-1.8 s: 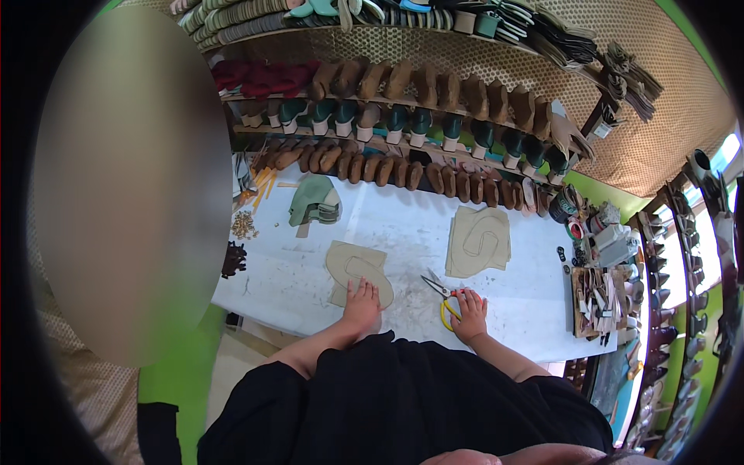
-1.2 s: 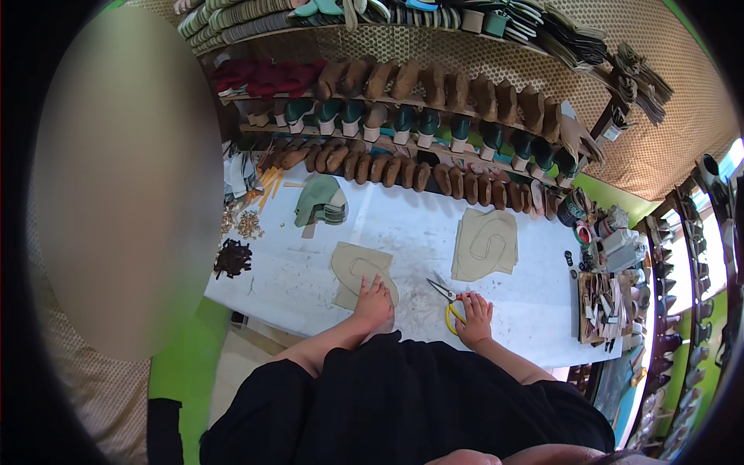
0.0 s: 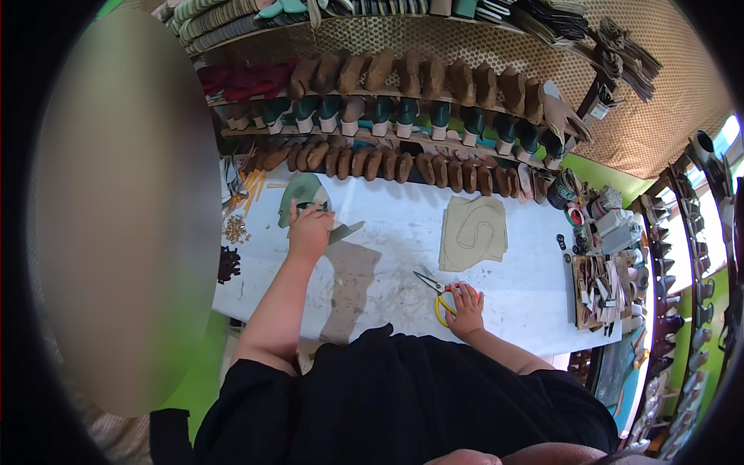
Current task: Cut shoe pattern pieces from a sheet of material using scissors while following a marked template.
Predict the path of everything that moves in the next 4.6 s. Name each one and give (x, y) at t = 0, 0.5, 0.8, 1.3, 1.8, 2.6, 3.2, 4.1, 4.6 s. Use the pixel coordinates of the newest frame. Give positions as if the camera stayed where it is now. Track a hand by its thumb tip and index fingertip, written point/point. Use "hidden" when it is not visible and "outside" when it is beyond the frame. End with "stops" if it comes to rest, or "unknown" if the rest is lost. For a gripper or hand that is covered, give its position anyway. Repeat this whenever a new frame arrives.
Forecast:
beige marked sheet with green backing: (337, 234) (341, 284) (340, 283) (290, 215) (347, 264) (349, 263) (351, 263) (351, 265) hidden
scissors with yellow and red handles: (439, 293) (439, 293) (439, 293) (439, 293) (439, 293) (443, 292) (443, 304) (381, 314) (377, 311)
left hand: (328, 226)/(333, 219) (324, 317)/(332, 302) (323, 307)/(331, 293) (277, 211)/(282, 203) (358, 301)/(365, 282) unknown

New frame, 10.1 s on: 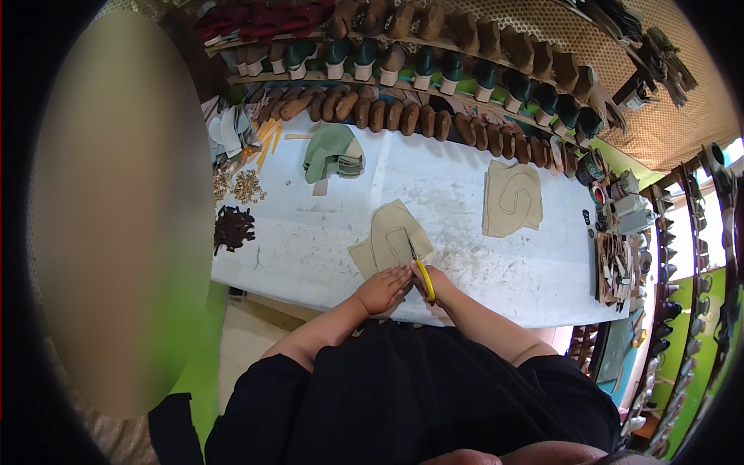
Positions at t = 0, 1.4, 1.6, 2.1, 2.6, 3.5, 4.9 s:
beige marked sheet with green backing: (391, 241) hidden (393, 245) (394, 245) (394, 245) (396, 220) (381, 249)
right hand: (411, 261)/(419, 287) (413, 261)/(421, 283) (414, 261)/(423, 281) (417, 261)/(425, 279) (418, 260)/(427, 280) (420, 249)/(420, 270) (417, 274)/(427, 297)

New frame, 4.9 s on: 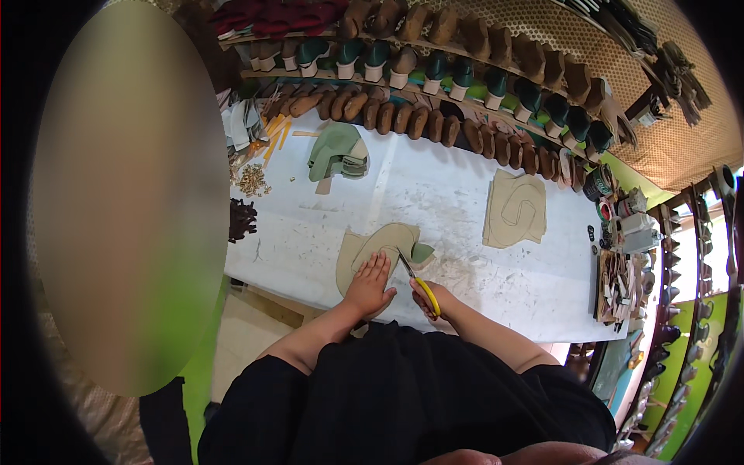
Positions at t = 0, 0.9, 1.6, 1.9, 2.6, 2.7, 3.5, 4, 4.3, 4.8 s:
beige marked sheet with green backing: (379, 251) (378, 251) (377, 251) (376, 256) (365, 249) (368, 248) (363, 245) stops
scissors with yellow and red handles: (418, 284) (421, 279) (430, 272) (430, 271) (413, 283) (412, 284) (417, 282) stops
left hand: (394, 291)/(387, 259) (394, 289)/(388, 259) (393, 288)/(385, 259) (357, 278)/(332, 256) (334, 246)/(328, 236) (340, 243)/(333, 228) (383, 270)/(382, 256) stops
right hand: (412, 278)/(421, 303) (413, 277)/(424, 294) (422, 275)/(438, 287) (422, 275)/(435, 285) (404, 285)/(419, 300) (403, 285)/(417, 300) (414, 280)/(411, 300) (408, 275)/(419, 298) (404, 276)/(418, 299) (408, 277)/(424, 296)

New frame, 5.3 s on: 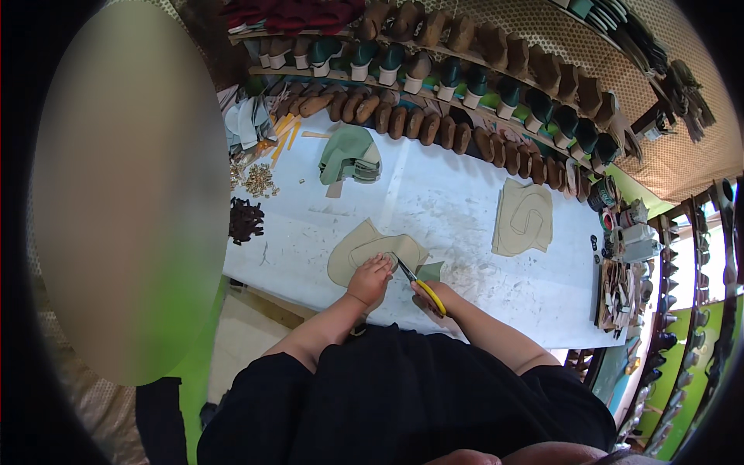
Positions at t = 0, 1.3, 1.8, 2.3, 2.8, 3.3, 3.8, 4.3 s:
left hand: (390, 274)/(391, 262) (389, 274)/(390, 264) (373, 278)/(375, 266) (353, 273)/(357, 262) (390, 283)/(391, 270) stops
right hand: (410, 283)/(425, 302) (420, 283)/(432, 291) (420, 281)/(437, 296) (416, 291)/(421, 313) (417, 294)/(418, 316) (414, 290)/(416, 314) (407, 289)/(413, 308) (413, 287)/(426, 304)

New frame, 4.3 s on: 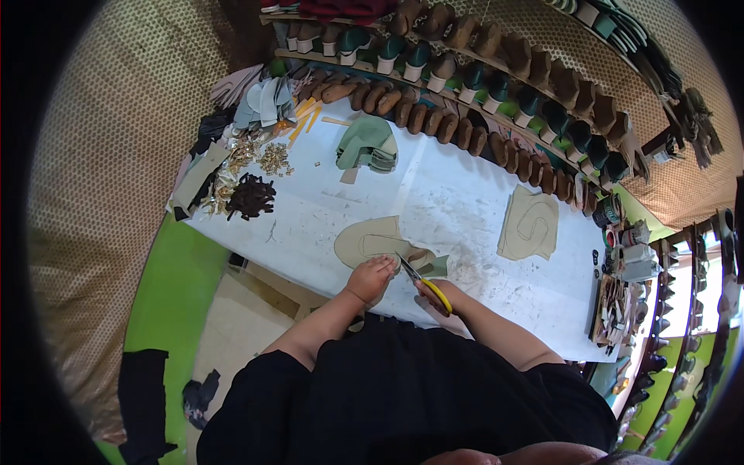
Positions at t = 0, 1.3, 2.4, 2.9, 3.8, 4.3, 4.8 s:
beige marked sheet with green backing: (375, 244) (372, 243) (379, 239) (409, 241) (438, 229) stops
scissors with yellow and red handles: (424, 282) (433, 270) (558, 282) (553, 279) (552, 307) (519, 296) (488, 275)
left hand: (391, 274)/(395, 263) (384, 274)/(382, 263) (343, 247)/(332, 236) (391, 216)/(402, 185) (419, 212)/(422, 181) (428, 263)/(434, 241) (434, 255)/(435, 249)
right hand: (417, 279)/(427, 299) (429, 273)/(444, 283) (543, 284)/(572, 271) (540, 283)/(562, 272) (543, 311)/(559, 306) (510, 302)/(520, 295) (486, 272)/(476, 281)

